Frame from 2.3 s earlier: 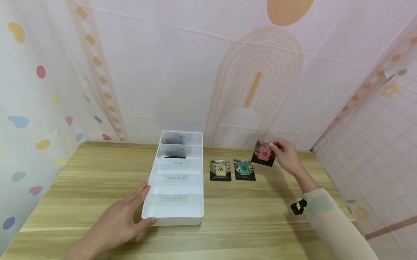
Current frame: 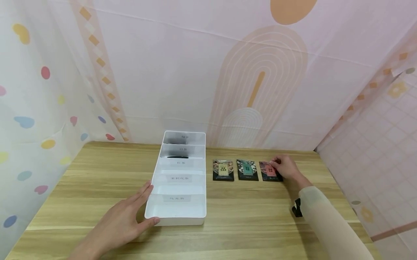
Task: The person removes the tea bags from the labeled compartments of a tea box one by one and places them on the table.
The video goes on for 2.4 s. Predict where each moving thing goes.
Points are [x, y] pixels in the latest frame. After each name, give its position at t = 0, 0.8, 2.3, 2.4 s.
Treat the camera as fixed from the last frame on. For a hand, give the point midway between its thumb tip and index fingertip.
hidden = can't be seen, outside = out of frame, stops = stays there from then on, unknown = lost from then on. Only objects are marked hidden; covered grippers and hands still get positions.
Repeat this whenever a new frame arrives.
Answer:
right hand: [260, 162] [262, 159] [240, 148] [237, 148]

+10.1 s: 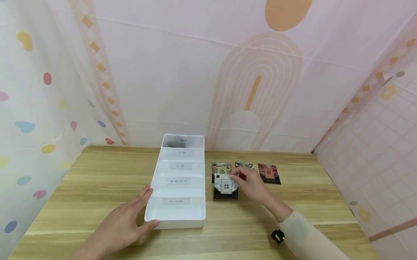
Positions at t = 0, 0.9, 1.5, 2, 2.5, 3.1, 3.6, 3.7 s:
white tea bag packet: [225, 187] [224, 199] [223, 202] stops
right hand: [220, 177] [218, 188] [217, 190] [217, 191] [218, 188] [214, 178] [207, 166] [206, 164]

